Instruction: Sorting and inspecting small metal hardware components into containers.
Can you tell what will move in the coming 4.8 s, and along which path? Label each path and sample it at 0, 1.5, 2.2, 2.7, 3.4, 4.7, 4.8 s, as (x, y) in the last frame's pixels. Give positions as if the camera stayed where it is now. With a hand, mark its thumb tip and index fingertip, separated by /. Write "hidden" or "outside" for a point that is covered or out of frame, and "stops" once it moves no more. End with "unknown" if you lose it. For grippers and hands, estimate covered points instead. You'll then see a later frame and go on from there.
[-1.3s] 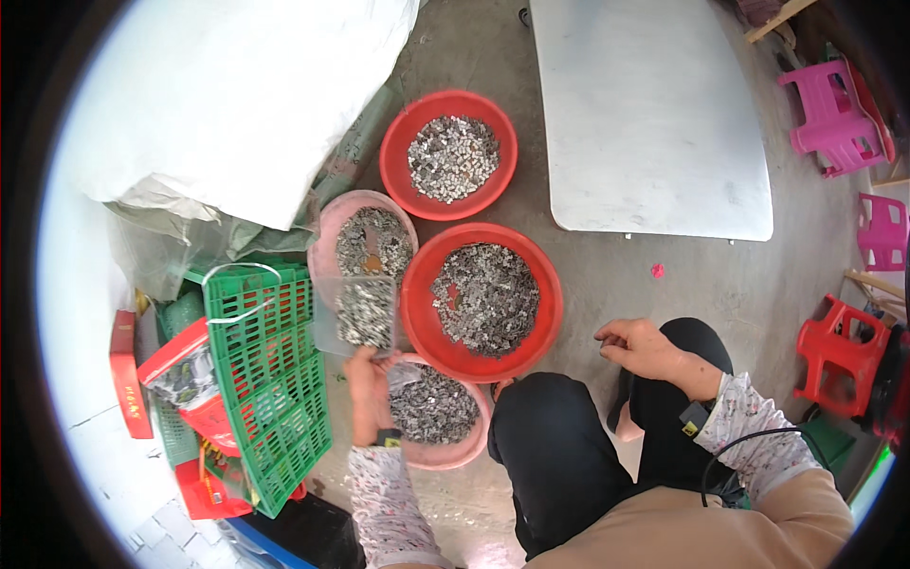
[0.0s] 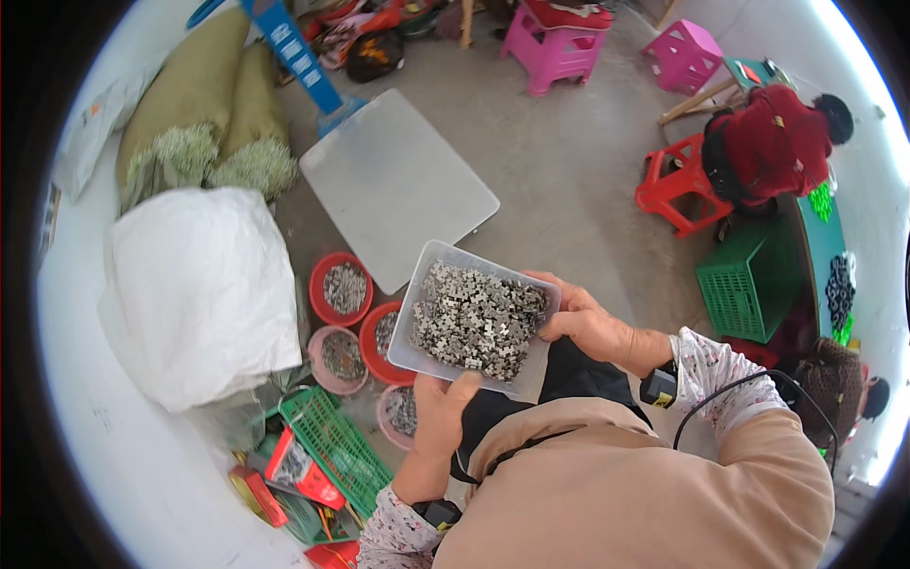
clear plastic container: (473, 319) (679, 31) outside outside outside outside outside
left hand: (477, 376)/(462, 338) (659, 14)/(662, 29) outside outside outside outside outside
right hand: (542, 332)/(513, 279) (708, 39)/(697, 33) outside outside outside outside outside

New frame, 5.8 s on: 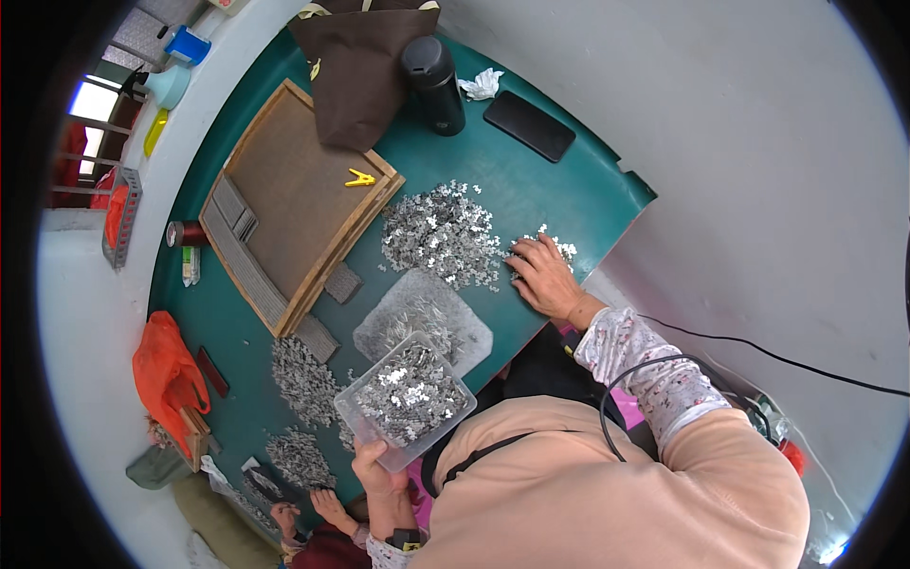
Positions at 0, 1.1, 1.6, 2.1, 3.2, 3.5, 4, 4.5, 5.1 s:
clear plastic container: (407, 400) (417, 384) (467, 290) (496, 238) (512, 224) (509, 220) (513, 210) (523, 209) (507, 215)
left hand: (383, 445)/(374, 400) (392, 432)/(379, 383) (438, 326)/(432, 286) (491, 257)/(476, 231) (520, 237)/(497, 217) (523, 230)/(498, 210) (526, 227)/(498, 207) (544, 227)/(502, 211) (529, 233)/(489, 216)
right hand: (519, 282)/(512, 260) (512, 260)/(512, 250) (523, 282)/(518, 255) (512, 262)/(499, 218) (539, 234)/(533, 215) (533, 235)/(524, 217) (562, 243)/(552, 222) (548, 269)/(530, 257) (542, 272)/(522, 261)

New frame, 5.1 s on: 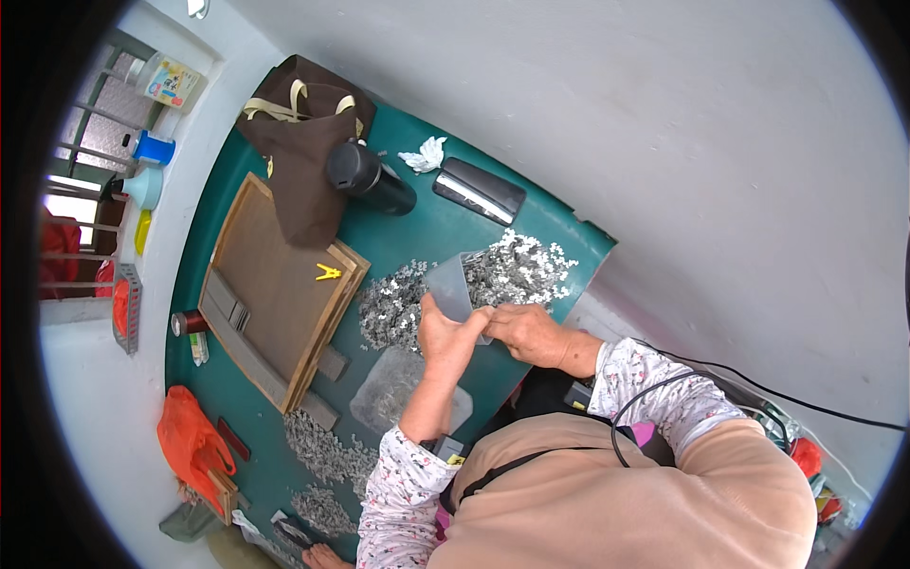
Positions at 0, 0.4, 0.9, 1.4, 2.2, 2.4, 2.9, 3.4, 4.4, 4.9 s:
clear plastic container: (465, 290) (462, 299) (460, 343) (437, 409) (402, 515) (401, 519) (344, 494) (275, 465) (273, 478) (253, 471)
left hand: (486, 307)/(449, 292) (478, 316)/(452, 297) (439, 387)/(437, 340) (428, 456)/(405, 406) (444, 556)/(448, 545) (452, 560)/(456, 552) (442, 557)/(445, 547) (447, 564)/(452, 556) (326, 523)/(320, 520) outside/(451, 566)
right hand: (506, 338)/(484, 332) (512, 342)/(485, 334) (555, 276)/(550, 268) (476, 377)/(470, 368) (418, 517)/(414, 501) (413, 521)/(411, 506) (356, 494)/(358, 481) (283, 464)/(291, 458) (272, 479)/(280, 466) (254, 474)/(260, 459)

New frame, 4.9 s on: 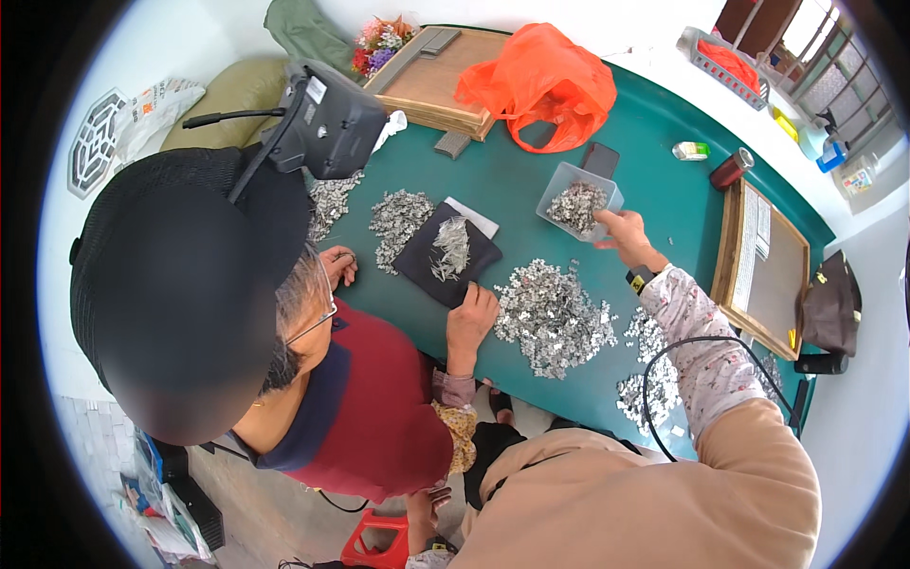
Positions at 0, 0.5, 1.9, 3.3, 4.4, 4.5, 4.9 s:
clear plastic container: (579, 202) (576, 205) (575, 220) (578, 201) (536, 186) (559, 181) (540, 195)
left hand: (428, 482)/(432, 477) (427, 475)/(431, 469) (420, 482)/(424, 477) (487, 337)/(483, 333) (489, 285)/(487, 284) (441, 440)/(440, 434) (430, 481)/(433, 477)
right hand: (596, 212)/(600, 219) (594, 216)/(598, 222) (589, 248)/(586, 246) (587, 217)/(603, 208) (561, 214)/(577, 180) (574, 213)/(588, 178) (565, 222)/(567, 181)

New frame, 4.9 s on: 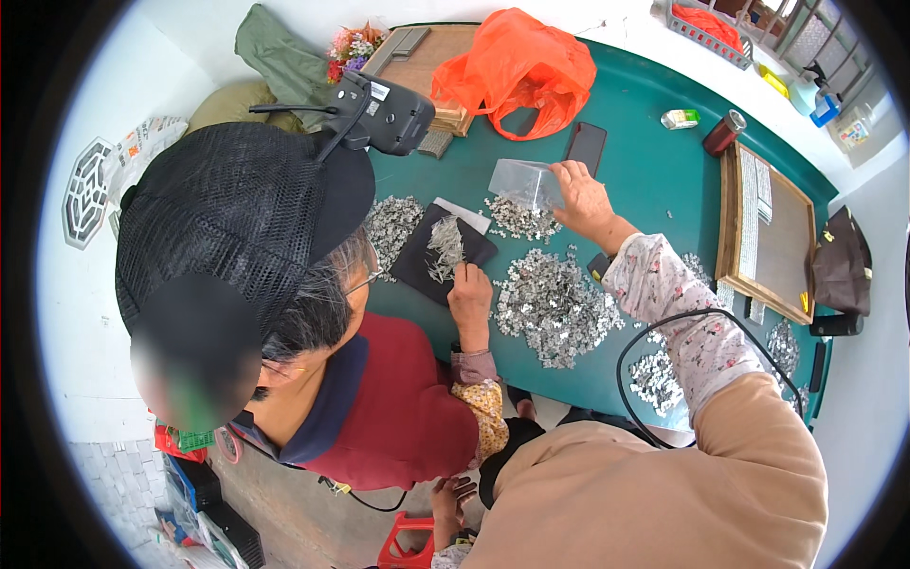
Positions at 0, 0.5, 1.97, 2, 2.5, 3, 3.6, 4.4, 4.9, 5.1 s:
clear plastic container: (528, 185) (539, 162) (652, 470) (654, 472) (659, 480) (642, 254) (651, 180) stops
left hand: (454, 480)/(457, 476) (450, 478)/(454, 474) (533, 459)/(529, 440) (546, 462)/(543, 440) (603, 464)/(606, 454) (593, 254)/(590, 273) (634, 239)/(628, 240) (642, 432)/(638, 427) (626, 451)/(619, 446) (632, 447)/(625, 441)
right hand: (558, 208)/(555, 166) (568, 194)/(581, 154) (670, 464)/(662, 442) (670, 467)/(663, 444) (672, 491)/(668, 459) (649, 515)/(653, 509) (620, 532)/(624, 529) (733, 448)/(744, 436) (740, 449)/(750, 429) (745, 449)/(752, 429)

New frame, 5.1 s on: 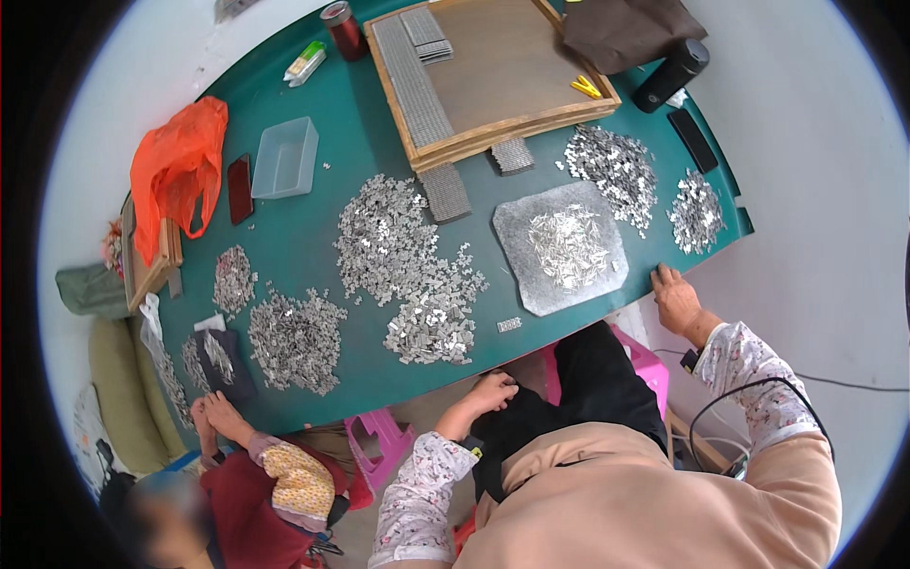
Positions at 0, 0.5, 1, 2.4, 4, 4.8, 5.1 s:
short metal link strip: (509, 324) (509, 324) (509, 324) (509, 324) (504, 332) (577, 278) (597, 260)
right hand: (665, 301)/(657, 271) (668, 302)/(649, 285) (666, 320)/(653, 304) (663, 318)/(651, 287) (623, 267)/(620, 255) (609, 271)/(611, 262) (616, 269)/(618, 262)

